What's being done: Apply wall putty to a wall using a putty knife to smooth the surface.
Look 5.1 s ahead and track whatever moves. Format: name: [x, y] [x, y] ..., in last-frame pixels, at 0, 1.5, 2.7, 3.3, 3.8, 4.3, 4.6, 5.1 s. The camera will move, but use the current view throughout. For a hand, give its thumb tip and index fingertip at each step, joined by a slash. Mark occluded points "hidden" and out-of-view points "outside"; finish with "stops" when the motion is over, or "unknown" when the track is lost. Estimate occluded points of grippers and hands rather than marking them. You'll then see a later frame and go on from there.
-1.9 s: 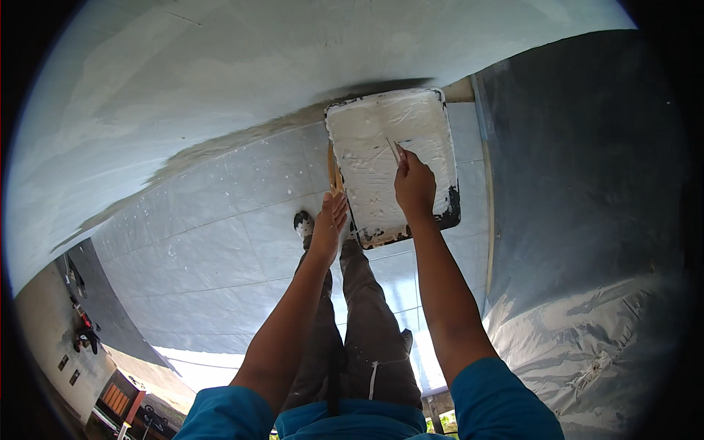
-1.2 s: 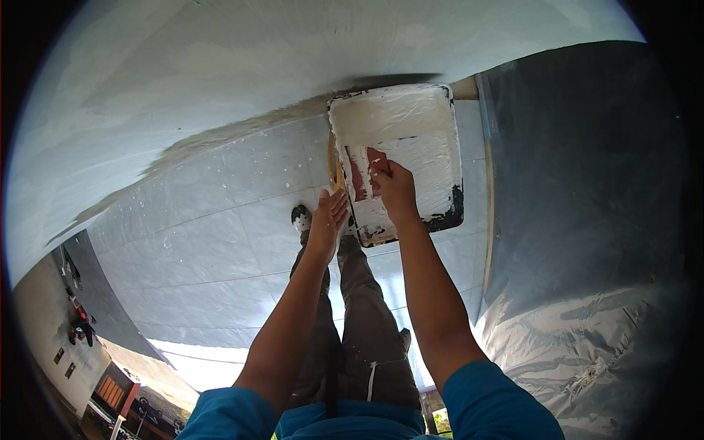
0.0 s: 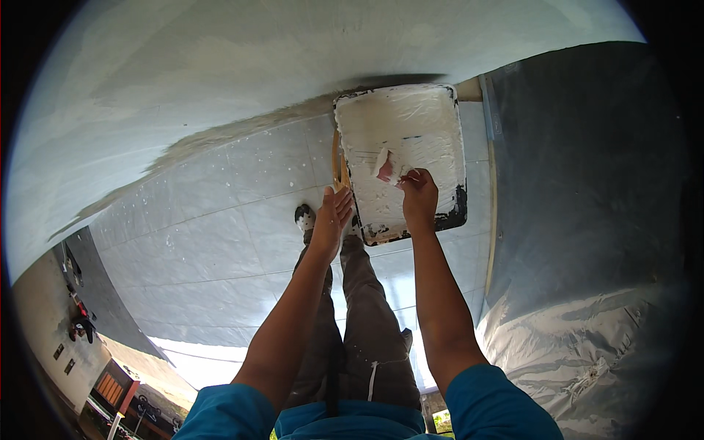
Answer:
red putty knife: [393, 170] [434, 185] hidden hidden hidden hidden hidden hidden
right hand: [401, 179]/[405, 173] [439, 206]/[443, 176] unknown

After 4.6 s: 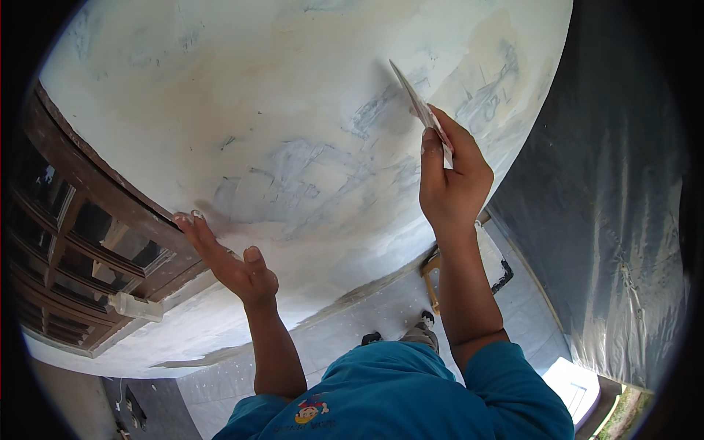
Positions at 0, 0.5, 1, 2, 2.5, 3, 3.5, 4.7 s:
red putty knife: [420, 108] [428, 115] [393, 104] [382, 124] [387, 131] [377, 127] [364, 171] [383, 185]
left hand: [251, 256]/[195, 213] [247, 267]/[188, 227] [309, 266]/[267, 211] [333, 262]/[290, 213] [336, 257]/[298, 210] [319, 261]/[279, 217] [314, 267]/[276, 225] [327, 271]/[293, 226]
right hand: [430, 134]/[432, 110] [427, 153]/[431, 117] [399, 146]/[399, 111] [380, 159]/[374, 130] [384, 167]/[382, 139] [381, 166]/[369, 138] [375, 204]/[359, 181] [389, 207]/[381, 189]

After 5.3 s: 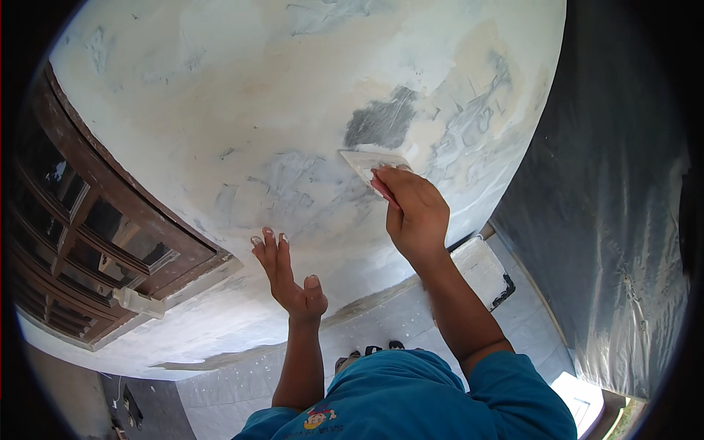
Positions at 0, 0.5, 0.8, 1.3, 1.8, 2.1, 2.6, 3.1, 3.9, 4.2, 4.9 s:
red putty knife: [377, 173] [384, 154] [365, 175] [396, 124] [420, 133] [384, 199] [391, 176] [362, 132] [401, 189] [359, 230] [389, 265]
left hand: [311, 276]/[283, 235] [301, 277]/[275, 236] [290, 287]/[262, 245] [316, 281]/[287, 237] [307, 286]/[279, 247] [315, 287]/[287, 246] [318, 285]/[290, 243] [313, 283]/[287, 244] [297, 287]/[280, 248] [299, 287]/[282, 249] [337, 290]/[332, 256]
right hand: [397, 190]/[384, 170] [401, 181]/[391, 154] [363, 202]/[358, 175] [406, 162]/[399, 123] [421, 166]/[418, 135] [383, 225]/[379, 203] [391, 201]/[388, 179] [369, 167]/[356, 135] [400, 215]/[402, 192] [360, 252]/[354, 235] [394, 288]/[394, 266]

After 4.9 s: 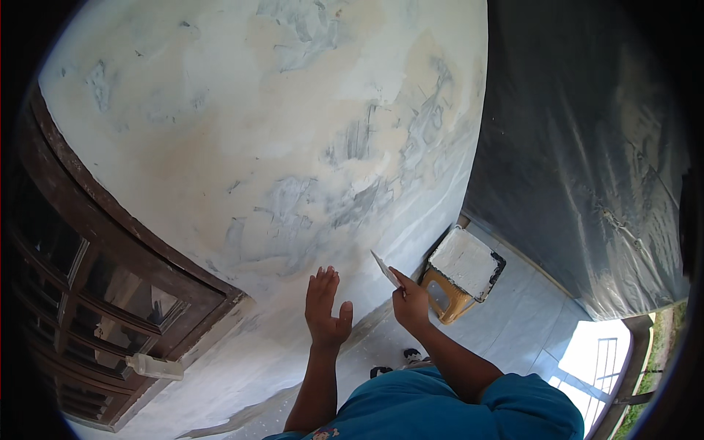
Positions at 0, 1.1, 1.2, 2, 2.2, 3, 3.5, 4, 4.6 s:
red putty knife: [387, 271] [490, 260] [491, 263] [454, 266] [446, 278] [461, 280] [448, 278] [450, 272] [454, 271]
left hand: [350, 302]/[336, 274] [437, 281]/[435, 291] [441, 285]/[443, 296] [440, 288]/[447, 294] stops
right hand: [398, 289]/[392, 270] [498, 257]/[495, 255] [495, 257]/[492, 256] [461, 270]/[456, 268] [451, 277]/[446, 275] [463, 274]/[462, 275] [452, 273]/[449, 274] [453, 269]/[451, 269] [457, 268]/[455, 267]

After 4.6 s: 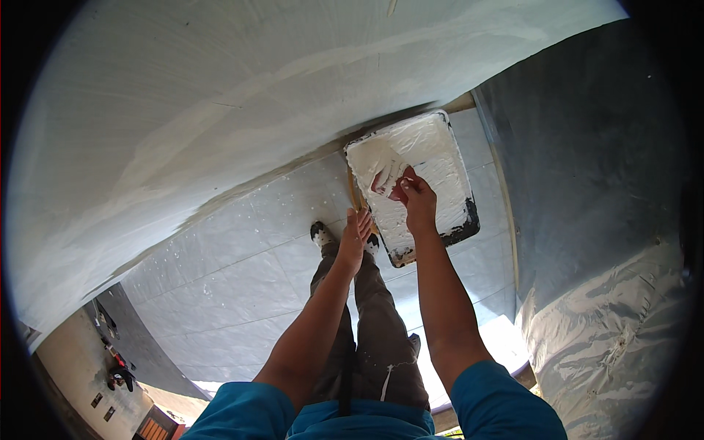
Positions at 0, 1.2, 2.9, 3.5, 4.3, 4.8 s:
red putty knife: [393, 180] [387, 189] [389, 185] [405, 189] [461, 218] [642, 99]
left hand: [347, 208]/[365, 209] [345, 208]/[364, 210] [347, 207]/[364, 208] [343, 206]/[361, 207] [251, 218]/[314, 191] unknown
right hand: [401, 180]/[400, 175] [397, 190]/[395, 182] [401, 184]/[400, 175] [413, 192]/[413, 183] [479, 232]/[474, 198] [667, 166]/[650, 84]

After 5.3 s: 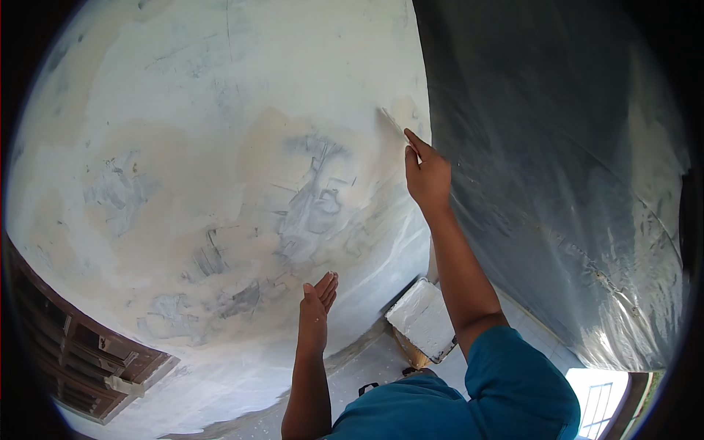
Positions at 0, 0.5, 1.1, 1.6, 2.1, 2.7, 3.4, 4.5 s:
red putty knife: [396, 128] [404, 129] [370, 198] [372, 221] [361, 218] [380, 182] [397, 166] [335, 237]
left hand: [304, 282]/[333, 274] [319, 268]/[346, 262] [316, 268]/[331, 261] [309, 268]/[325, 260] [309, 271]/[326, 262] [305, 274]/[322, 264] [306, 278]/[325, 267] [275, 292]/[301, 281]
right hand: [408, 151]/[407, 135] [408, 164]/[407, 142] [382, 215]/[372, 197] [380, 229]/[373, 216] [375, 228]/[366, 210] [400, 192]/[389, 175] [403, 191]/[398, 172] [342, 255]/[341, 229]

